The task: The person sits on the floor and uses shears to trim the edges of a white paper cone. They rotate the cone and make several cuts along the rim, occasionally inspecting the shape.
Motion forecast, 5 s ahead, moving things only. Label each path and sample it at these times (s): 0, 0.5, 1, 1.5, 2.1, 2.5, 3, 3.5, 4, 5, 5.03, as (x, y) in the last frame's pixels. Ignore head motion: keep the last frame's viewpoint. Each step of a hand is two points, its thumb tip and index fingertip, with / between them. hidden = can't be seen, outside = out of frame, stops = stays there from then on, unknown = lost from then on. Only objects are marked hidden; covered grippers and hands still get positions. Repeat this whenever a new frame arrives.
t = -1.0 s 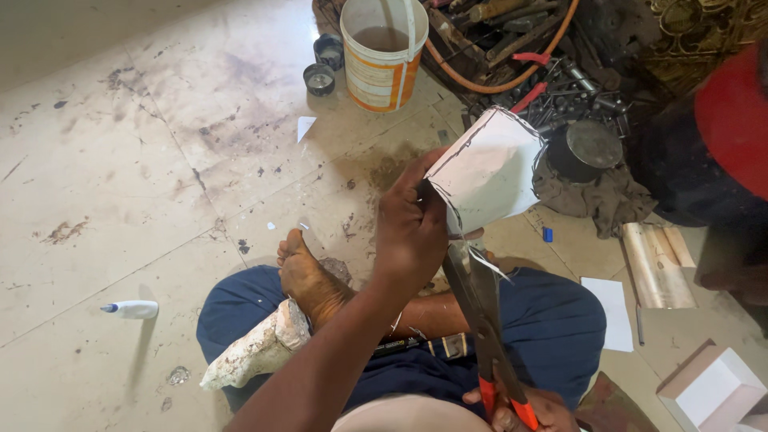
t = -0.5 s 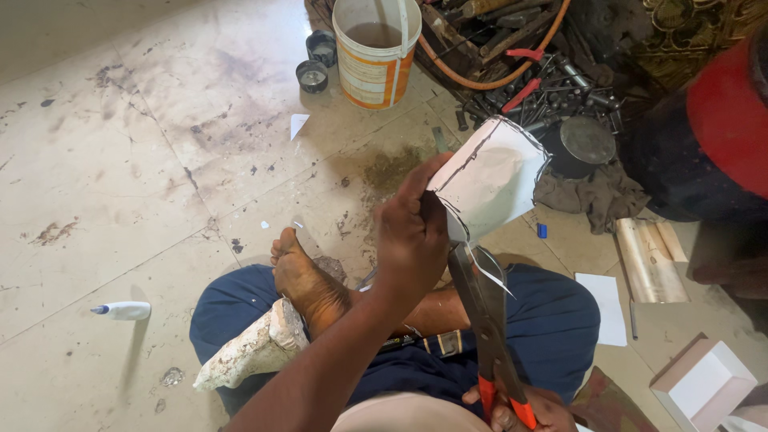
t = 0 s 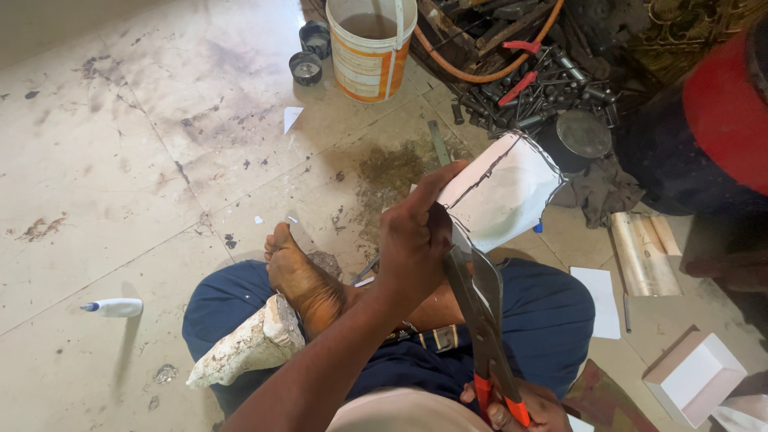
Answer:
white paper cone with black markings: (499, 192) (500, 196) (497, 197) (495, 192) (506, 192) (507, 187) (511, 199) (521, 211) (512, 196) (513, 222) (513, 222)
left hand: (435, 217)/(457, 168) (444, 214)/(465, 172) (436, 211)/(462, 169) (439, 208)/(463, 170) (453, 210)/(476, 173) (451, 201)/(477, 165) (444, 198)/(477, 161) (451, 213)/(484, 164) (451, 204)/(474, 153) (448, 217)/(485, 170) (448, 216)/(485, 171)
right hand: (493, 406)/(481, 366) (492, 402)/(482, 366) (487, 402)/(481, 371) (488, 403)/(479, 381) (484, 402)/(479, 374) (479, 395)/(477, 377) (474, 391)/(479, 365) (477, 395)/(482, 379) (492, 406)/(488, 370) (491, 412)/(484, 384) (490, 410)/(484, 382)

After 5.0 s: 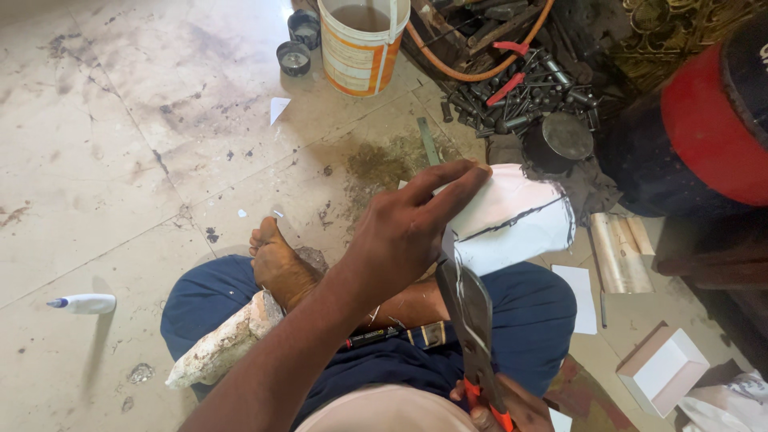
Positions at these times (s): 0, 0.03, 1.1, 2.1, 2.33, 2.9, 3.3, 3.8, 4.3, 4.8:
white paper cone with black markings: (506, 221) (507, 221) (516, 224) (501, 211) (496, 207) (498, 214) (479, 200) (458, 169) (477, 182) (490, 202)
metal shears with orange handles: (474, 340) (474, 340) (469, 339) (472, 332) (478, 328) (464, 326) (463, 321) (455, 335) (463, 326) (468, 328)
left hand: (442, 214)/(481, 169) (441, 214)/(481, 170) (447, 225)/(492, 174) (443, 216)/(431, 127) (444, 228)/(424, 172) (450, 204)/(471, 176) (432, 193)/(467, 189) (409, 175)/(459, 179) (428, 193)/(463, 187) (433, 215)/(459, 199)
right hand: (475, 407)/(468, 381) (474, 406)/(468, 378) (465, 392)/(459, 372) (461, 386)/(460, 373) (468, 383)/(468, 350) (456, 382)/(466, 363) (460, 386)/(461, 359) stops

